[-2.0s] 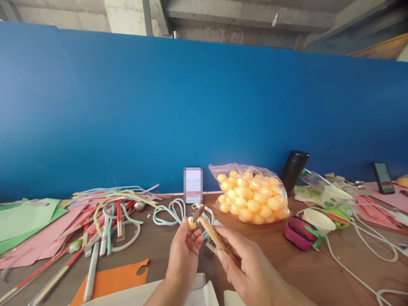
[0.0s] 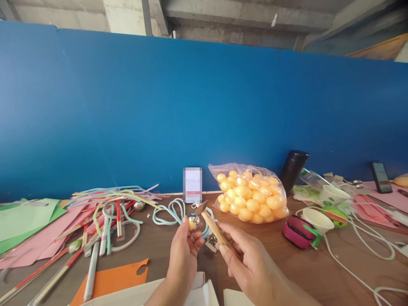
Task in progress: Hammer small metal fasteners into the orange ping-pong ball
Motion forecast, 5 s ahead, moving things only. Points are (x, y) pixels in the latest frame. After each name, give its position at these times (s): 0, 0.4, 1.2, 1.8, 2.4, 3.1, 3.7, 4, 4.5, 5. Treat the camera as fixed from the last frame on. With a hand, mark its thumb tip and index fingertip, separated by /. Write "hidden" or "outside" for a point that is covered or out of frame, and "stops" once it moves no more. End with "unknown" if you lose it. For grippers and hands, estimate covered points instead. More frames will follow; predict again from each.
small wooden-handled hammer: (214, 228) (210, 233) (212, 233) (212, 233) (217, 227) (210, 237) stops
right hand: (222, 245)/(214, 226) (219, 250)/(210, 229) (220, 248)/(210, 233) (220, 249)/(209, 232) (224, 242)/(216, 223) (221, 254)/(206, 231) (221, 253)/(206, 231) (221, 255)/(206, 235) stops

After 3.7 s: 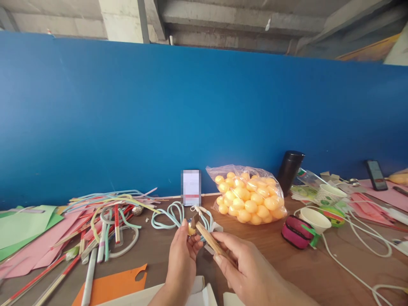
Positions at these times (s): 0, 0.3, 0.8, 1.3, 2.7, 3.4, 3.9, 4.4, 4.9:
small wooden-handled hammer: (208, 238) (208, 238) (207, 238) (208, 240) (235, 230) (249, 242) (249, 237) stops
right hand: (219, 256)/(205, 234) (220, 257)/(204, 237) (219, 255)/(205, 236) (219, 257)/(205, 239) (247, 241)/(231, 221) (258, 254)/(246, 240) (219, 239)/(215, 240) (218, 239)/(209, 236) (215, 225)/(211, 226)

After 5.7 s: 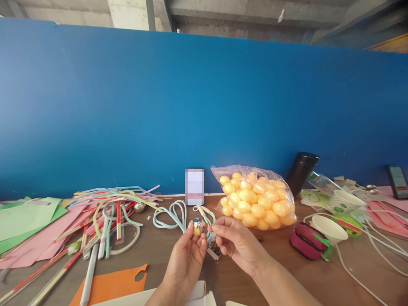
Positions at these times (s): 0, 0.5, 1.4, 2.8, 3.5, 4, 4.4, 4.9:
left hand: (195, 224)/(197, 225) (196, 225)/(198, 226) (201, 224)/(205, 228) (202, 226)/(203, 230) stops
right hand: (213, 225)/(214, 230) (212, 222)/(213, 227) (208, 231)/(208, 230) stops

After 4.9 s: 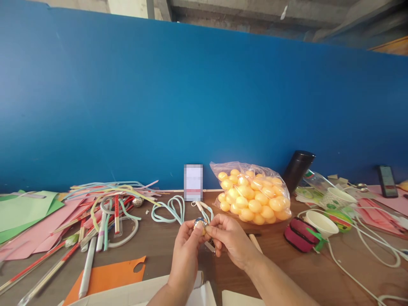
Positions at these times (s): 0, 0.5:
right hand: (204, 225)/(210, 229) (209, 216)/(210, 221)

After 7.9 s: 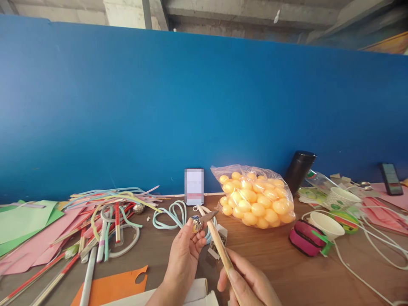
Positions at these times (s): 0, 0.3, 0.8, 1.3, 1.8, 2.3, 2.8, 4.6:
right hand: (229, 263)/(215, 248) (229, 266)/(214, 248) (228, 266)/(214, 248) (229, 271)/(214, 250) (229, 273)/(214, 250) (229, 273)/(215, 250) (228, 269)/(214, 249) (226, 268)/(212, 250)

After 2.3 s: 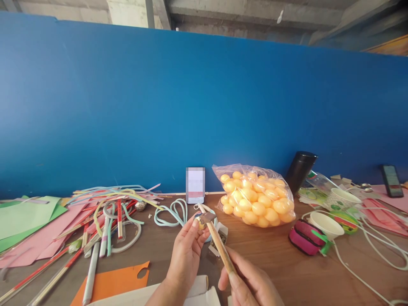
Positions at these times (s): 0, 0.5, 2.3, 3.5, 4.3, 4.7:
right hand: (230, 269)/(215, 247) (229, 265)/(215, 246) (227, 264)/(213, 247) (226, 264)/(214, 248) (227, 262)/(213, 246) (228, 260)/(214, 246)

